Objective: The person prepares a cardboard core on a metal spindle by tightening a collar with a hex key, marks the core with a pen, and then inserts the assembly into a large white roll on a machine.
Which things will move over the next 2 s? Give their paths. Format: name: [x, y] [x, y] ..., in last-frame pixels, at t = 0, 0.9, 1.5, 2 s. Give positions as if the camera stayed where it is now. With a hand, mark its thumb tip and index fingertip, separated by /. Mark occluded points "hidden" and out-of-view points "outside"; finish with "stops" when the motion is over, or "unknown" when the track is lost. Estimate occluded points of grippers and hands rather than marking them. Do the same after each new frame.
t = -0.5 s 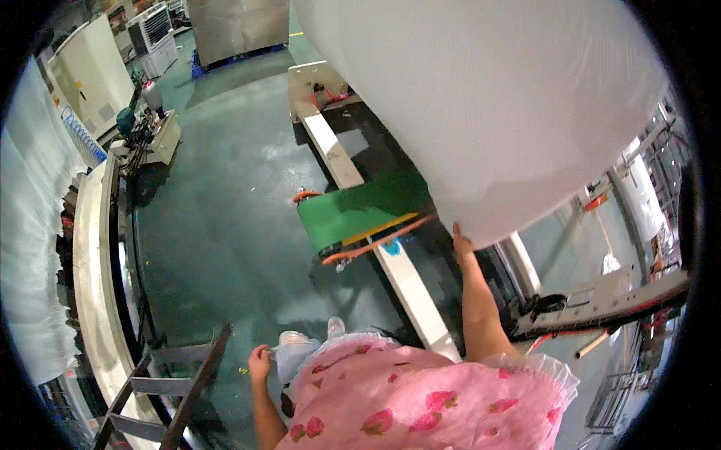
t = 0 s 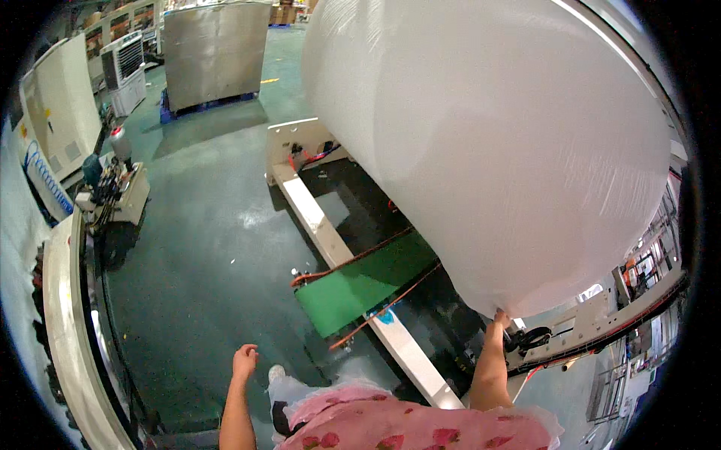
large white roll: [496, 141] [485, 130] [518, 132] [537, 155]
left hand: [254, 351]/[256, 348] [431, 200]/[440, 176] [551, 174]/[568, 156] [562, 164]/[574, 146]
right hand: [502, 305]/[500, 307] [479, 307]/[482, 307] [465, 308]/[469, 306] [467, 300]/[467, 296]

